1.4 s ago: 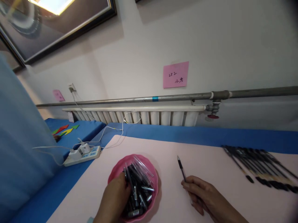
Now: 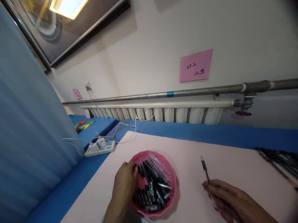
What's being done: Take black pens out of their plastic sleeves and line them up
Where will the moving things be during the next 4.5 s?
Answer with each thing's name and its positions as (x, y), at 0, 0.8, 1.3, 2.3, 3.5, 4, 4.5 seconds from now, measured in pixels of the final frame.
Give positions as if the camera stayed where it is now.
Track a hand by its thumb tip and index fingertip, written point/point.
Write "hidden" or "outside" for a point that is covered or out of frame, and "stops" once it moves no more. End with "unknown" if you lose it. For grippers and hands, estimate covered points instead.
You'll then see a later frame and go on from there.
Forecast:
black gel pen: (209, 183) (208, 181) (208, 181) (208, 182) (231, 198) outside outside
left hand: (134, 170)/(137, 166) (137, 172)/(139, 175) (137, 167)/(141, 168) (139, 178)/(141, 175) (200, 205)/(193, 206) unknown

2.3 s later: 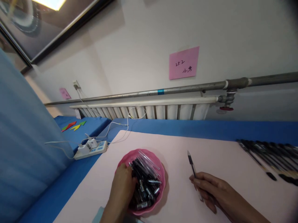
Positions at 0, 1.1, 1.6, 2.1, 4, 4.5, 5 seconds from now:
black gel pen: (195, 175) (212, 189) (262, 214) outside (229, 193) (201, 172) (200, 172)
left hand: (131, 177)/(133, 173) (185, 199)/(180, 200) unknown

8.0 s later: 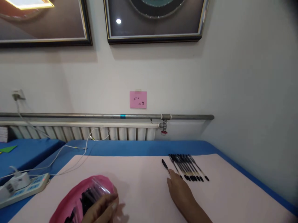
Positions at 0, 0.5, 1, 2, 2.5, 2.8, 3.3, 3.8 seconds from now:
clear-barreled pen: hidden hidden hidden hidden hidden (126, 207) (140, 192) (139, 194)
right hand: (171, 179)/(168, 171) (172, 179)/(173, 177) (150, 193)/(147, 199) (145, 196)/(144, 201) unknown

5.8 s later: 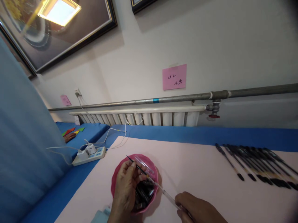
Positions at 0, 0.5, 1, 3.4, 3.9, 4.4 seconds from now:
clear-barreled pen: hidden hidden hidden (167, 199) (170, 199) (179, 189)
left hand: (137, 161)/(135, 162) (138, 161)/(136, 163) (148, 170)/(149, 169) (153, 173)/(152, 171) (161, 178)/(158, 176) (153, 173)/(151, 168)

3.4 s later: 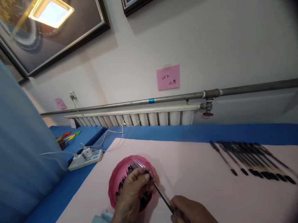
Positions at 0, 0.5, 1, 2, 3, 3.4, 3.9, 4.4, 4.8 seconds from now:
clear-barreled pen: (164, 199) (167, 198) (175, 188) (188, 173) stops
left hand: (150, 173)/(148, 171) (157, 178)/(155, 177) (150, 174)/(148, 168) (119, 178)/(122, 178) (127, 190)/(127, 188) (125, 191)/(129, 184) (124, 187)/(125, 181) (119, 182)/(121, 175) (122, 182)/(125, 181)

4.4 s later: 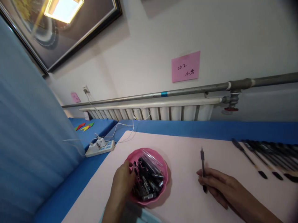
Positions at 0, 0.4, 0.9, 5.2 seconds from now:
clear-barreled pen: (203, 170) (204, 171) (203, 172) (178, 184)
left hand: (132, 171)/(133, 165) (135, 172)/(137, 171) (136, 176)/(137, 174) (161, 162)/(159, 165)

